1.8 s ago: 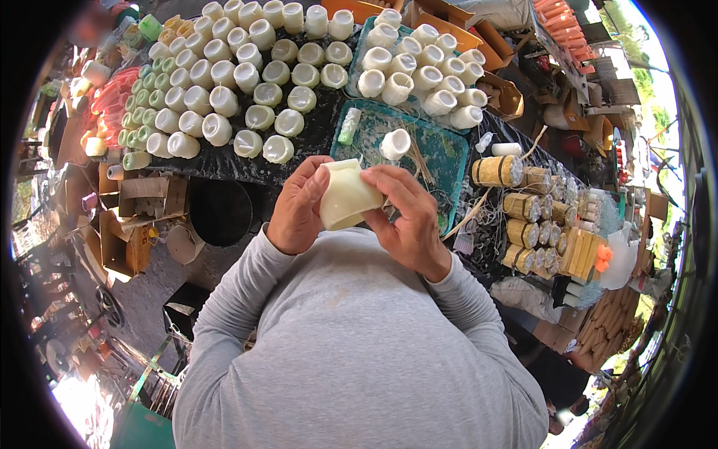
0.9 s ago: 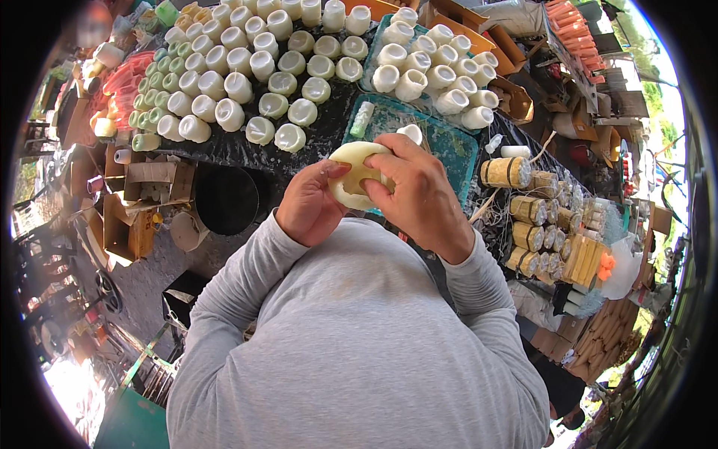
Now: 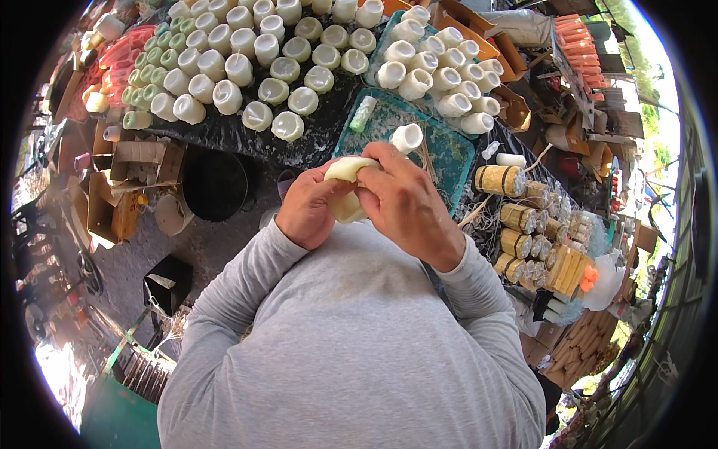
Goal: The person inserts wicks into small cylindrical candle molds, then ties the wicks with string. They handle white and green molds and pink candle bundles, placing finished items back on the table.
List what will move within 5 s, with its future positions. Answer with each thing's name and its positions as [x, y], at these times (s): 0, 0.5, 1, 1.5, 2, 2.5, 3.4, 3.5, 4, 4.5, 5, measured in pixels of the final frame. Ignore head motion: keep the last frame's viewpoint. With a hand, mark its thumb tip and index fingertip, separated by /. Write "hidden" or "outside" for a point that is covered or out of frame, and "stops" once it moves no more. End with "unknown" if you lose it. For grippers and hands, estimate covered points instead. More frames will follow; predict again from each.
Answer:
pale green cylindrical candle mold: [348, 187] [343, 184] [333, 172] [335, 144] [325, 140] [320, 143] [314, 145] [315, 145] [317, 148] [315, 153] [315, 155]
left hand: [345, 183]/[362, 164] [325, 176]/[355, 160] [319, 166]/[342, 149] [325, 145]/[337, 128] [311, 142]/[329, 129] [310, 141]/[326, 132] [309, 148]/[321, 134] [311, 149]/[322, 134] [313, 151]/[326, 138] [314, 152]/[325, 140] [310, 156]/[318, 136]
right hand: [363, 192]/[359, 175] [360, 184]/[353, 172] [349, 170]/[345, 161] [344, 157]/[343, 147] [334, 149]/[335, 137] [329, 156]/[325, 146] [327, 155]/[328, 148] [328, 156]/[330, 150] [326, 164]/[333, 153] [329, 173]/[336, 158] [327, 170]/[331, 167]

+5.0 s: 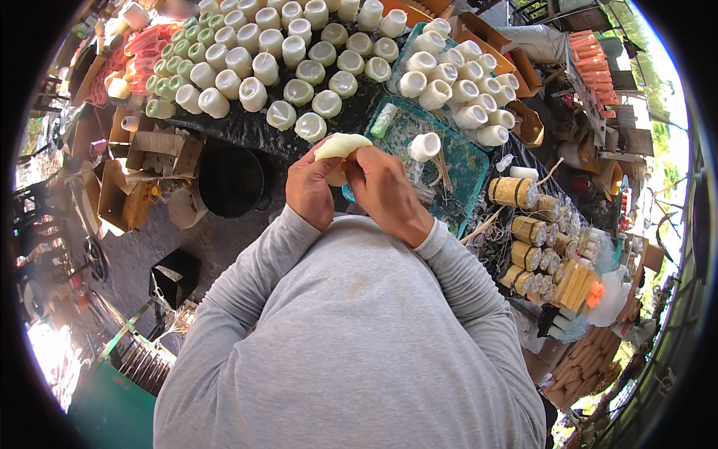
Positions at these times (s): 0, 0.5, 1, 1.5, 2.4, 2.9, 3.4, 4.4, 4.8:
pale green cylindrical candle mold: [340, 154] [339, 152] [342, 149] [339, 149] [340, 160] [341, 163] [339, 156] [341, 159] [362, 168]
left hand: [335, 154]/[343, 136] [334, 154]/[342, 142] [338, 153]/[350, 143] [326, 140]/[337, 137] [330, 147]/[347, 143] [335, 150]/[348, 148] [329, 150]/[338, 146] [339, 165]/[348, 154] [346, 165]/[354, 149]

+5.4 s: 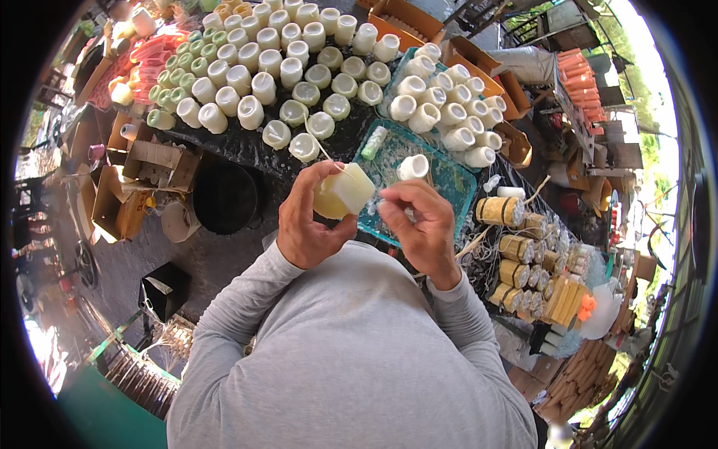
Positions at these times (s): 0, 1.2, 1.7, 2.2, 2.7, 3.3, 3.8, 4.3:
pale green cylindrical candle mold: [342, 192] [356, 201] [357, 209] [364, 212] [368, 213] [346, 195] [351, 231] [352, 223]
thin waxed wick: [323, 152] [398, 156] hidden hidden hidden [379, 198] [377, 234] hidden
left hand: [349, 213]/[333, 164] [354, 218]/[362, 176] [353, 222]/[369, 184] [360, 233]/[382, 189] [366, 230]/[390, 193] [348, 183]/[350, 165] [347, 240]/[363, 225] [353, 201]/[357, 201]
right hand: [379, 209]/[384, 193] [376, 194]/[372, 196] [377, 214]/[377, 195] [382, 216]/[379, 194] [373, 213]/[374, 192] [369, 199]/[374, 186] [390, 242]/[391, 243] [434, 219]/[434, 215]

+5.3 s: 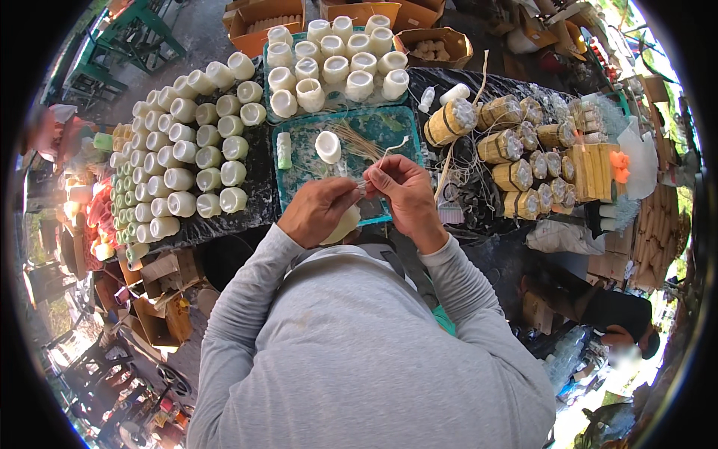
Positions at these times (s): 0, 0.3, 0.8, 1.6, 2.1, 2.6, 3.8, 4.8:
pale green cylindrical candle mold: [343, 223] [326, 236] [294, 234] [300, 232] [295, 246] [293, 251] [294, 224] [298, 203]
thin waxed wick with bent tip: [388, 152] [377, 185] [371, 169] [395, 169] hidden hidden hidden hidden
long thin waxed wick: hidden hidden hidden hidden hidden hidden [405, 113] [337, 144]
left hand: [358, 193]/[354, 190] [341, 213]/[339, 210] [279, 202]/[296, 210] [308, 233]/[300, 210] [284, 226]/[286, 219] [280, 232]/[281, 225] [298, 214]/[293, 202] [295, 183]/[290, 178]
right hand: [376, 166]/[375, 165] [344, 207]/[341, 199] [354, 186]/[351, 184] [413, 168]/[416, 170] [385, 153]/[393, 148] [373, 143]/[377, 142] [401, 111]/[402, 114] [313, 162]/[308, 160]

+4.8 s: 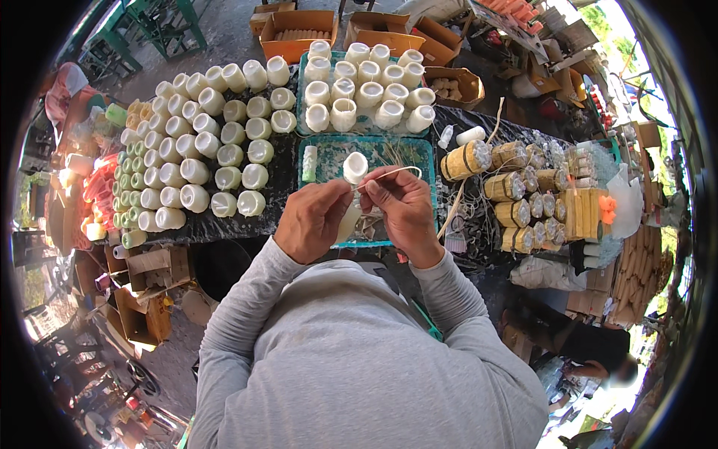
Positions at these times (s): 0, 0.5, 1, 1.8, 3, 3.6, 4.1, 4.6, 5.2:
pale green cylindrical candle mold: [349, 219] [343, 230] [332, 240] [339, 249] [362, 238] [328, 239] [323, 234] [325, 249] [324, 247]
long thin waxed wick: [395, 171] [391, 182] [398, 195] [449, 169] [410, 191] [412, 195] [392, 223] [390, 225] [385, 226]
left hand: [349, 199]/[346, 195] [344, 206]/[345, 202] [334, 208]/[332, 207] [342, 223]/[339, 213] [371, 212]/[366, 208] [322, 221]/[322, 216] [344, 248]/[319, 212] [339, 262]/[329, 245] [344, 265]/[323, 226]
right hand: [370, 183]/[365, 180] [349, 200]/[348, 192] [365, 207]/[364, 208] [473, 166]/[464, 166] [440, 195]/[447, 175] [386, 205]/[381, 200] [356, 227]/[352, 220] [351, 243]/[347, 235] [344, 237]/[345, 232]

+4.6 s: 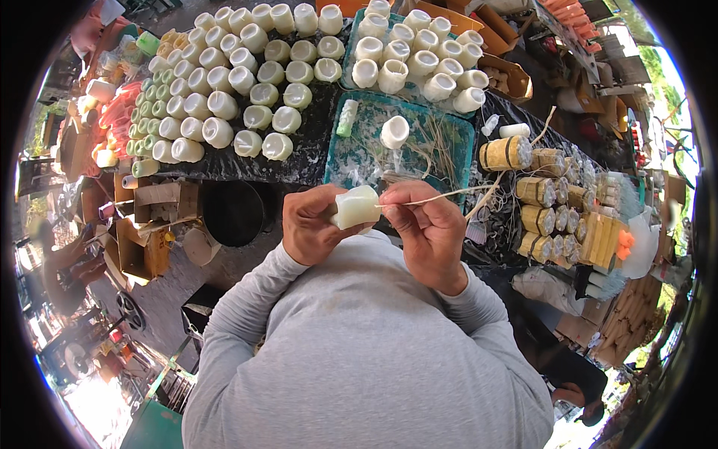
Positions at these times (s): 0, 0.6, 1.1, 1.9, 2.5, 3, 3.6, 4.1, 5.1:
pale green cylindrical candle mold: [356, 208] [354, 206] [329, 203] [301, 211] [300, 199] [305, 184] [321, 196] [327, 202] [330, 205]
long thin waxed wick: [435, 198] [426, 197] [410, 165] [372, 181] [352, 190] [393, 204] [394, 208] [371, 203] [375, 206]
left hand: [368, 225]/[361, 204] [371, 229]/[357, 183] [317, 182]/[324, 181] [288, 193]/[289, 200] [286, 179]/[301, 179] [288, 160]/[317, 169] [328, 214]/[324, 185] [333, 220]/[331, 198] [342, 223]/[336, 182]
right hand: [388, 207]/[386, 197] [380, 198]/[382, 194] [380, 199]/[380, 190] [326, 152]/[324, 155] [338, 184]/[337, 186] [373, 197]/[373, 192] [353, 201]/[356, 187] [336, 195]/[339, 177] [346, 201]/[342, 186]

